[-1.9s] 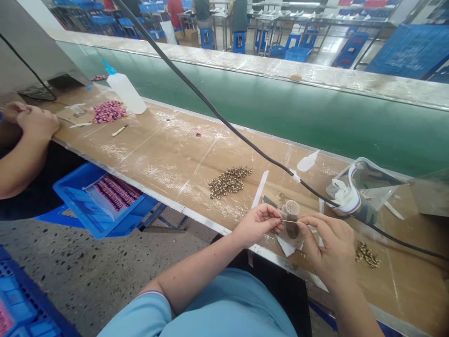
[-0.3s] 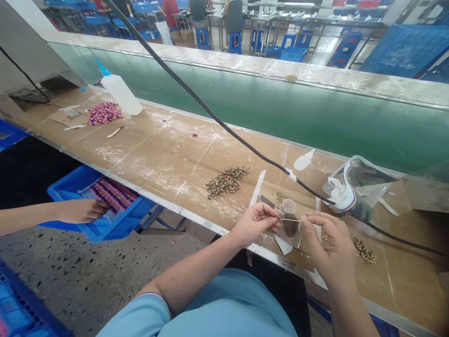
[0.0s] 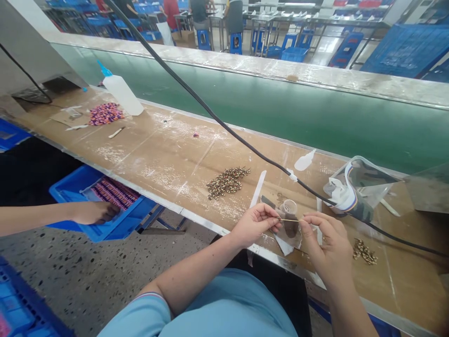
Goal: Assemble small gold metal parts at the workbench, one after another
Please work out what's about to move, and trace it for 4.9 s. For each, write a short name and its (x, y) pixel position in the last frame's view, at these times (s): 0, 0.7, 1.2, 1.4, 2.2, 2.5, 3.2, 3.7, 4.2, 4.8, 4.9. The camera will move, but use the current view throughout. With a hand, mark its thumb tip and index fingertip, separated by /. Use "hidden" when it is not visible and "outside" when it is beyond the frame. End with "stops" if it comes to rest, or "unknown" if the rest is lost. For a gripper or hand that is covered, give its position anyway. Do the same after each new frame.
small dark gold metal part: (280, 219) (280, 218) (281, 220) (282, 221) (282, 224) (282, 224) (288, 236) stops
thin wooden pick: (290, 220) (298, 215) (299, 216) hidden hidden hidden hidden hidden hidden hidden hidden
tiny gold ring piece: hidden hidden hidden hidden hidden hidden (300, 237) (290, 236) stops
left hand: (283, 220)/(276, 218) (284, 220)/(275, 218) (284, 221)/(275, 218) (285, 223)/(276, 220) (286, 226)/(277, 223) (286, 226)/(277, 223) (291, 238)/(282, 234) stops
right hand: (302, 222)/(301, 222) (309, 216)/(307, 216) (310, 218)/(309, 215) (323, 243)/(321, 246) (314, 244)/(312, 248) (313, 244)/(311, 248) (301, 239)/(297, 244) (292, 238)/(290, 240) stops

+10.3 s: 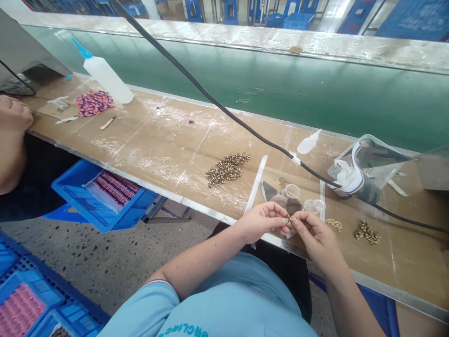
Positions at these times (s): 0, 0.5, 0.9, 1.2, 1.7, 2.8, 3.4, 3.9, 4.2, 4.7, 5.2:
small dark gold metal part: (289, 220) (289, 220) (289, 223) (289, 222) (289, 222) (288, 224) (289, 224) (288, 222) (284, 215) stops
left hand: (293, 221)/(285, 216) (294, 222)/(284, 216) (295, 224)/(283, 218) (294, 222)/(285, 218) (294, 222)/(285, 218) (292, 224)/(286, 220) (293, 225)/(286, 220) (292, 223)/(285, 219) (286, 217)/(279, 213) (283, 213)/(276, 210) (283, 214)/(277, 210)
right hand: (292, 219)/(289, 224) (295, 221)/(291, 226) (295, 223)/(290, 226) (296, 223)/(291, 225) (296, 225)/(291, 224) (296, 228)/(292, 225) (297, 228)/(294, 228) (301, 226)/(297, 225) (298, 230)/(295, 231) (292, 228)/(288, 228) (290, 228)/(289, 230)

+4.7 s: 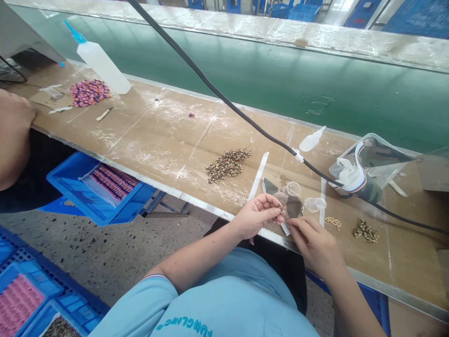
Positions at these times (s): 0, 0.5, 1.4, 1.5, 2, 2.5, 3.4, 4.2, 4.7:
small dark gold metal part: (282, 210) (282, 211) (282, 211) (282, 211) (282, 211) (287, 218) stops
left hand: (285, 211)/(277, 207) (284, 212)/(278, 208) (284, 212)/(278, 208) (284, 212)/(278, 208) (284, 213)/(278, 208) (291, 217)/(283, 213) stops
right hand: (292, 226)/(287, 226) (291, 225)/(289, 227) (289, 225)/(289, 226) (290, 225)/(289, 226) (291, 226)/(289, 227) (297, 218)/(295, 222) (299, 218)/(298, 224) (305, 220)/(304, 220) (299, 216)/(296, 219)

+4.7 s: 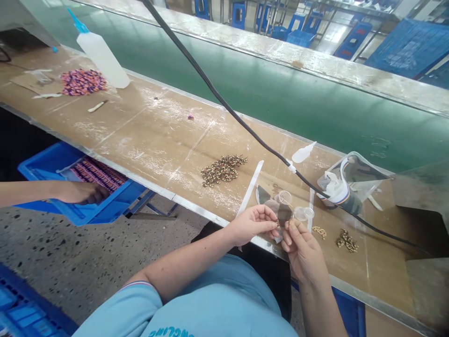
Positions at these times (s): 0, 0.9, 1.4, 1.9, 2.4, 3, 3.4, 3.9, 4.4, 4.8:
small dark gold metal part: (278, 224) (276, 220) (277, 222) (278, 223) (278, 225) (279, 229) (279, 230) (279, 236) stops
tiny gold ring piece: (287, 224) (285, 223) (281, 224) (281, 224) (280, 225) (281, 229) (281, 231) (281, 236) stops
left hand: (281, 225)/(274, 221) (278, 221)/(271, 217) (281, 223)/(273, 219) (282, 225)/(274, 221) (283, 226)/(274, 222) (285, 230)/(275, 226) (283, 230)/(277, 229) (276, 235)/(280, 236) stops
right hand: (289, 223)/(286, 226) (287, 223)/(284, 227) (284, 226)/(283, 228) (284, 226)/(280, 228) (285, 228)/(281, 230) (285, 233)/(279, 233) (286, 236)/(280, 233) (286, 241)/(280, 238) stops

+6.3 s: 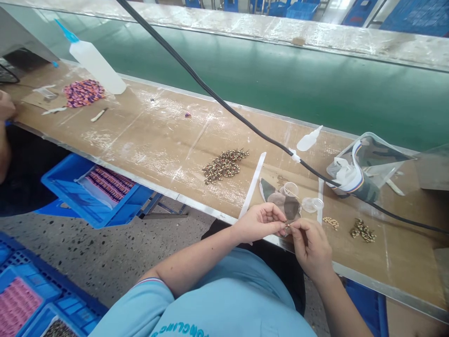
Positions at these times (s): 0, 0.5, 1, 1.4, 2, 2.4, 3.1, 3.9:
left hand: (293, 227)/(283, 221) (286, 228)/(281, 220) (288, 228)/(283, 220) (291, 228)/(283, 221) (294, 227)/(284, 221) (293, 227)/(284, 221) (294, 226)/(284, 221) (288, 231)/(286, 231)

